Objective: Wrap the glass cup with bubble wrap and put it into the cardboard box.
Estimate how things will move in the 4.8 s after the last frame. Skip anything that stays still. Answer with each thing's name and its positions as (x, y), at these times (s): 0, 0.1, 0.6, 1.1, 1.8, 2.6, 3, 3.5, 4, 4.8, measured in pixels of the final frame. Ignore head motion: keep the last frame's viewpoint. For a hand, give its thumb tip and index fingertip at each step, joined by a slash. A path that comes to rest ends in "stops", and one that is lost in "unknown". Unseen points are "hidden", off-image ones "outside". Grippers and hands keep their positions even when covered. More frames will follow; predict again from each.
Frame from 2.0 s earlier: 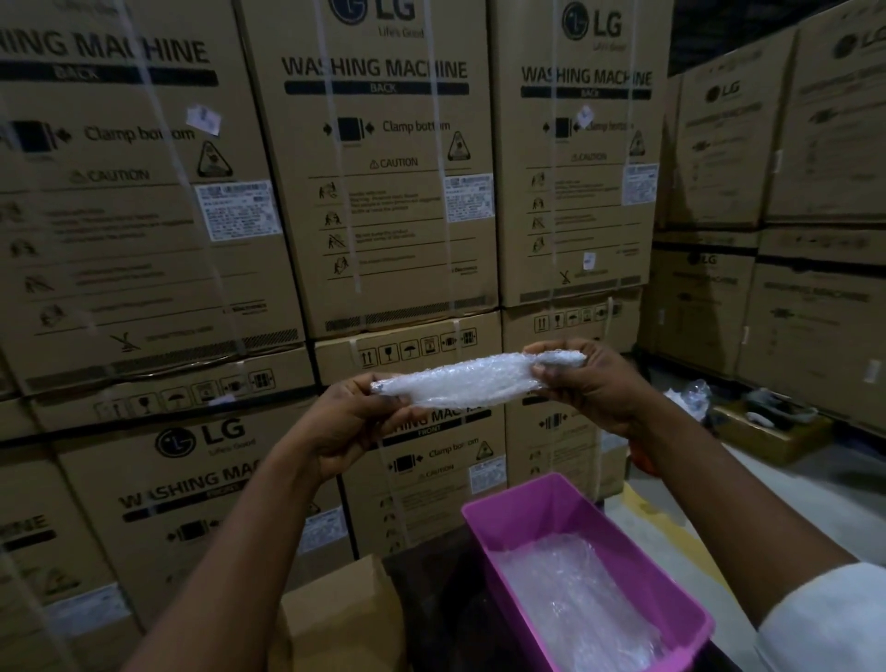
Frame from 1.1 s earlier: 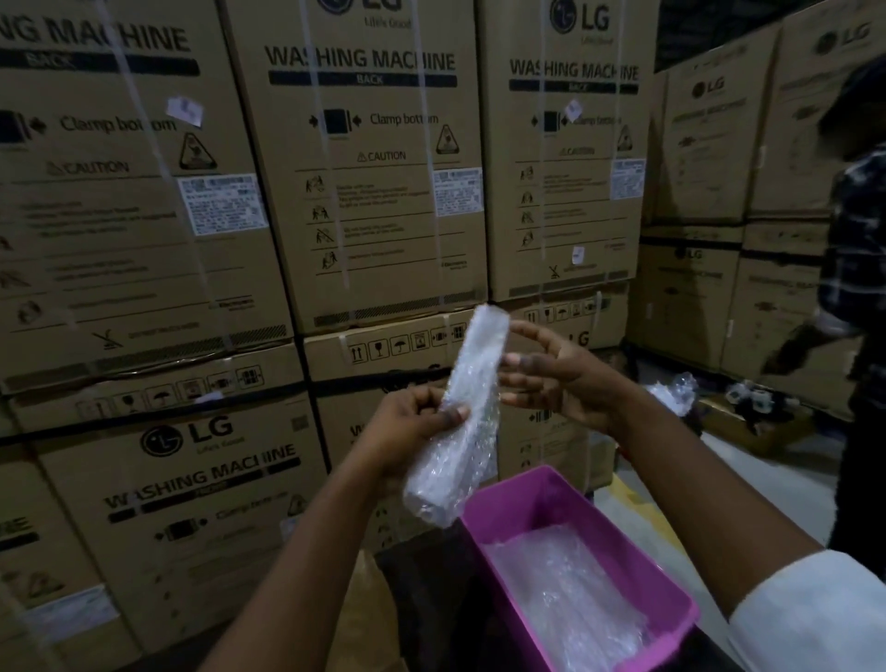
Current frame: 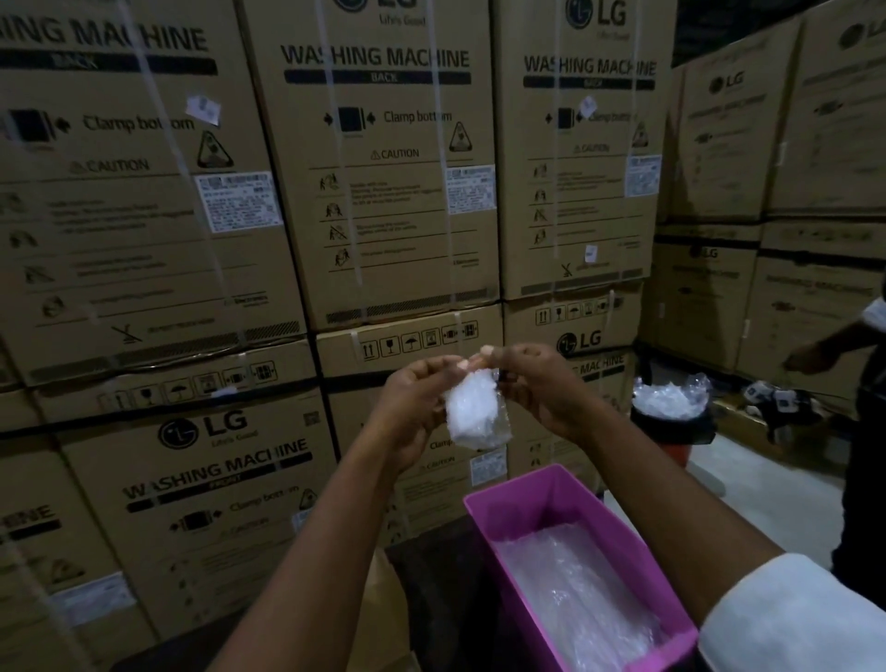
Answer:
folded bubble wrap strip: (475, 407) (476, 409) (491, 383) (538, 505) outside outside outside outside outside outside
left hand: (463, 370)/(463, 364) (472, 387)/(451, 361) (485, 401)/(479, 390) (518, 534)/(511, 512) outside outside outside outside outside outside
right hand: (481, 358)/(476, 371) (480, 372)/(478, 369) (490, 400)/(486, 382) (534, 532)/(526, 502) outside outside outside outside/(562, 650) outside/(476, 650) outside

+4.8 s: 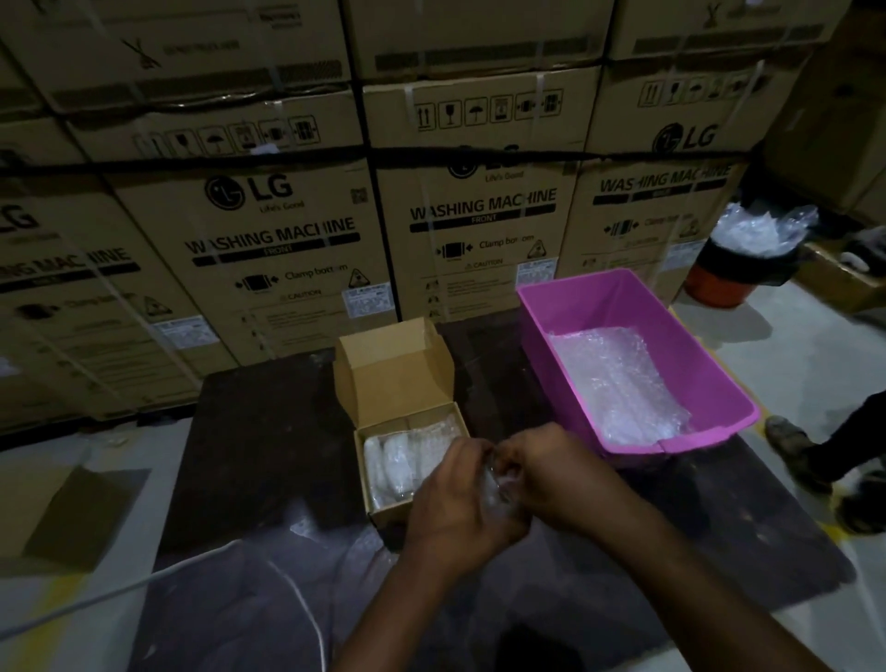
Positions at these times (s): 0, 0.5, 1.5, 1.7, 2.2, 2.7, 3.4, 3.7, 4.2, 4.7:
folded bubble wrap strip: (498, 485) (496, 494) (443, 431) (437, 433) (430, 437) (431, 434) (434, 461) (438, 463) (437, 459) hidden
clear glass cup: (496, 488) (489, 495) (439, 424) (433, 425) (425, 428) (426, 425) (429, 452) (432, 453) (437, 449) (457, 446)
left hand: (530, 513)/(504, 457) (519, 521)/(490, 477) (452, 449)/(431, 414) (443, 452)/(443, 429) (448, 461)/(445, 448) (458, 470)/(446, 446) (411, 483)/(416, 440) (401, 477)/(408, 441) (399, 529)/(401, 476) (494, 370)/(492, 367)
right hand: (499, 481)/(489, 470) (486, 506)/(471, 470) (434, 429)/(439, 421) (429, 431)/(439, 426) (430, 441)/(439, 437) (441, 454)/(440, 445) (434, 455)/(425, 452) (442, 456)/(434, 454) (451, 457)/(445, 448) (598, 325)/(594, 317)

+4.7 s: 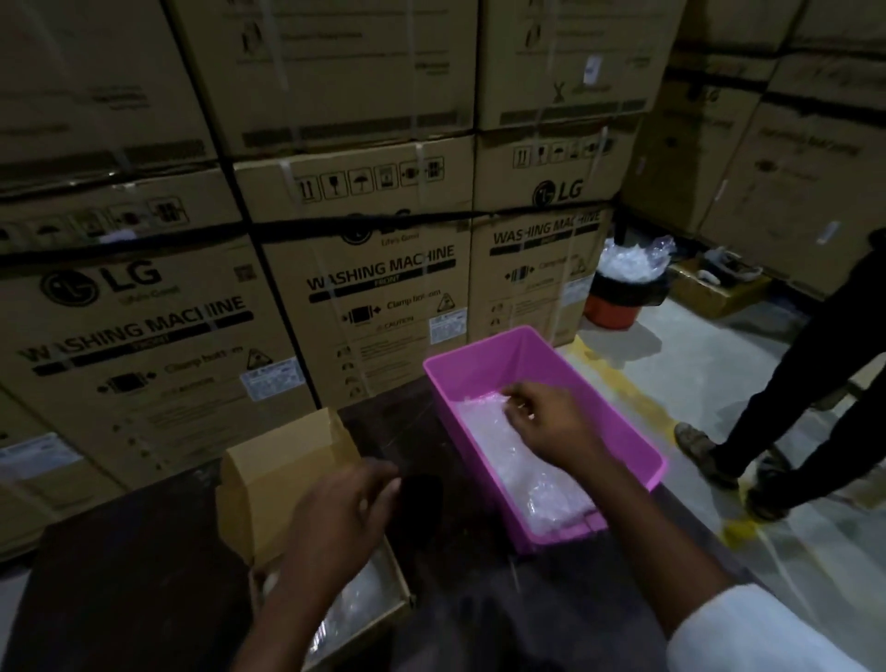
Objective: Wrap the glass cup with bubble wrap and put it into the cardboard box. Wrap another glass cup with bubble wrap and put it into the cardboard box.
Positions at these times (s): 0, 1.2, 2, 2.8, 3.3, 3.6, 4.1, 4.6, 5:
bubble wrap sheet: (526, 464) (527, 464) (532, 445) (557, 329) (561, 232) (492, 175) (320, 214) (175, 279) (113, 334)
left hand: (398, 485)/(399, 477) (498, 415)/(500, 417) (505, 368)/(511, 367) (489, 267)/(492, 255) (452, 160)/(445, 147) (361, 83)/(346, 75) outside/(37, 45) outside outside
right hand: (505, 404)/(500, 393) (511, 435)/(519, 432) (559, 403)/(548, 398) (617, 275)/(614, 261) (626, 125)/(616, 112) (562, 118)/(544, 91) (384, 91)/(372, 47) (305, 130)/(275, 97) (229, 129)/(241, 136)

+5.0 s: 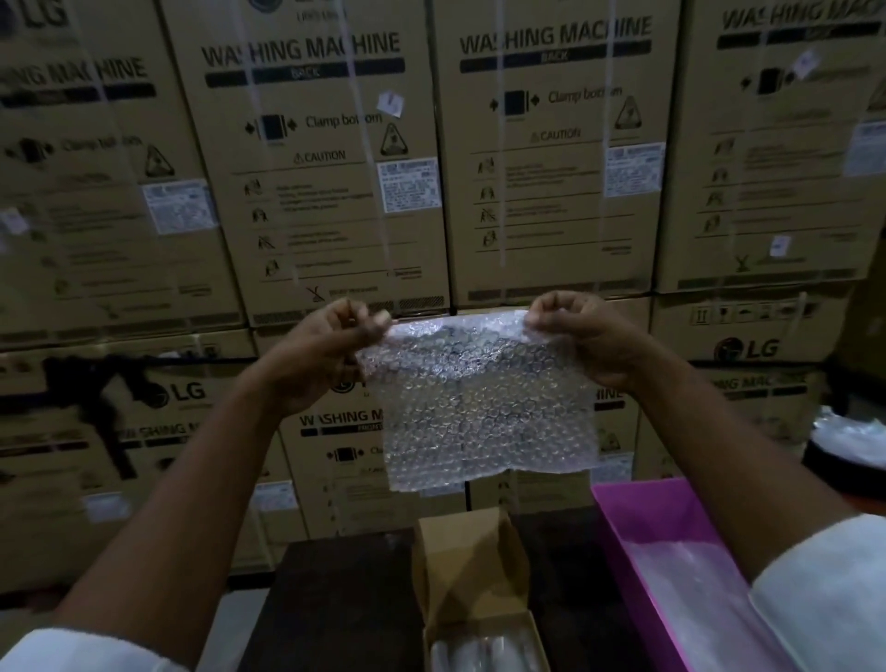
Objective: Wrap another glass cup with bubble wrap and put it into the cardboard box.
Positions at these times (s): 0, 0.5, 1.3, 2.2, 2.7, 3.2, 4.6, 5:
bubble wrap sheet: (480, 399) (469, 375) (455, 386) (458, 472) (447, 460) (463, 466) (454, 472) (455, 480)
left hand: (392, 321)/(378, 327) (380, 365)/(397, 325) (380, 347)/(382, 338) (357, 429)/(351, 432) (381, 460)/(374, 429) (371, 460)/(377, 427) (386, 461)/(392, 450) (381, 458)/(389, 447)
right hand: (531, 317)/(531, 318) (528, 313)/(525, 300) (523, 347)/(510, 321) (594, 409)/(558, 410) (560, 430)/(516, 368) (582, 409)/(503, 381) (520, 446)/(508, 428) (521, 436)/(515, 431)

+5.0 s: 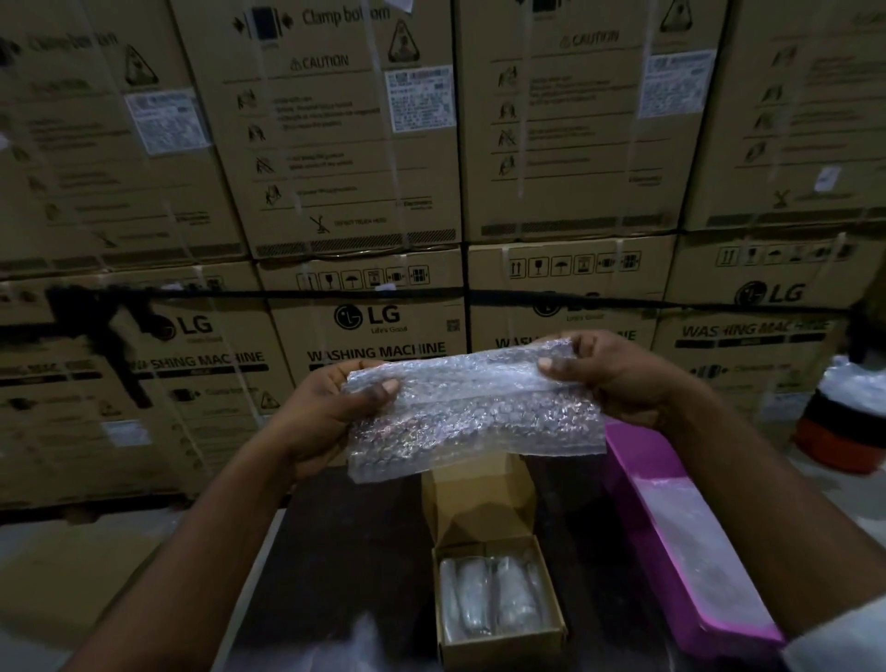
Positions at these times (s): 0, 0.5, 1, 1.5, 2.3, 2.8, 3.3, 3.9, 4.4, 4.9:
bubble wrap sheet: (473, 412) (481, 399) (475, 398) (477, 386) (475, 387) (498, 394) (476, 403) (469, 398) (460, 362) (470, 368)
left hand: (396, 388)/(403, 378) (386, 398)/(393, 383) (395, 402)/(388, 387) (400, 401)/(408, 377) (398, 399)/(397, 366) (426, 387)/(430, 350) (385, 397)/(387, 364) (396, 390)/(395, 361) (373, 384)/(369, 358) (387, 401)/(387, 375)
right hand: (544, 368)/(538, 364) (574, 369)/(565, 361) (568, 363)/(551, 368) (562, 369)/(534, 348) (560, 397)/(544, 375) (479, 411)/(471, 393) (530, 416)/(524, 415) (500, 424)/(495, 415) (548, 355)/(537, 340) (560, 344)/(552, 334)

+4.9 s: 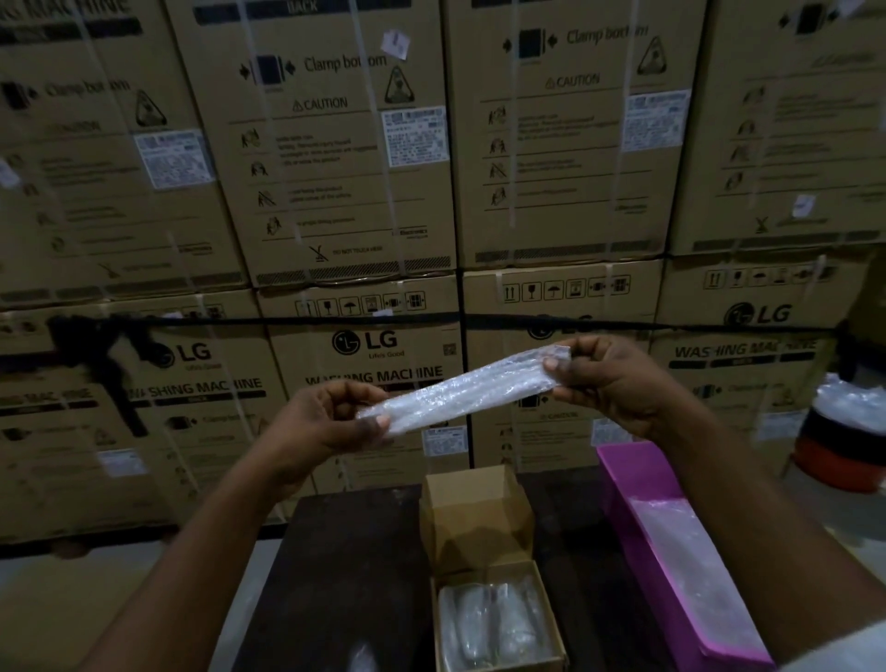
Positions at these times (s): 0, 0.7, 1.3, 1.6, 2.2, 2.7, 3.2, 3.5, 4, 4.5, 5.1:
bubble wrap sheet: (464, 392) (489, 358) (467, 389) (478, 391) (464, 427) (448, 402) (466, 466) (478, 541) (481, 587) (481, 590) (473, 591)
left hand: (384, 426)/(385, 400) (459, 403)/(457, 386) (456, 374)/(449, 359) (449, 365)/(451, 349) (466, 399)/(455, 370) (451, 387)/(419, 349) (482, 477)/(482, 483) (479, 562)/(487, 571) (471, 605)/(482, 601) (476, 611)/(478, 600) (484, 625)/(488, 609)
right hand: (550, 368)/(542, 358) (533, 314)/(521, 322) (469, 373)/(467, 357) (482, 368)/(471, 349) (479, 384)/(460, 384) (463, 422)/(452, 405) (483, 491)/(477, 480) (474, 598)/(475, 558) (492, 603)/(488, 584) (477, 585)/(493, 586) (489, 585)/(498, 577)

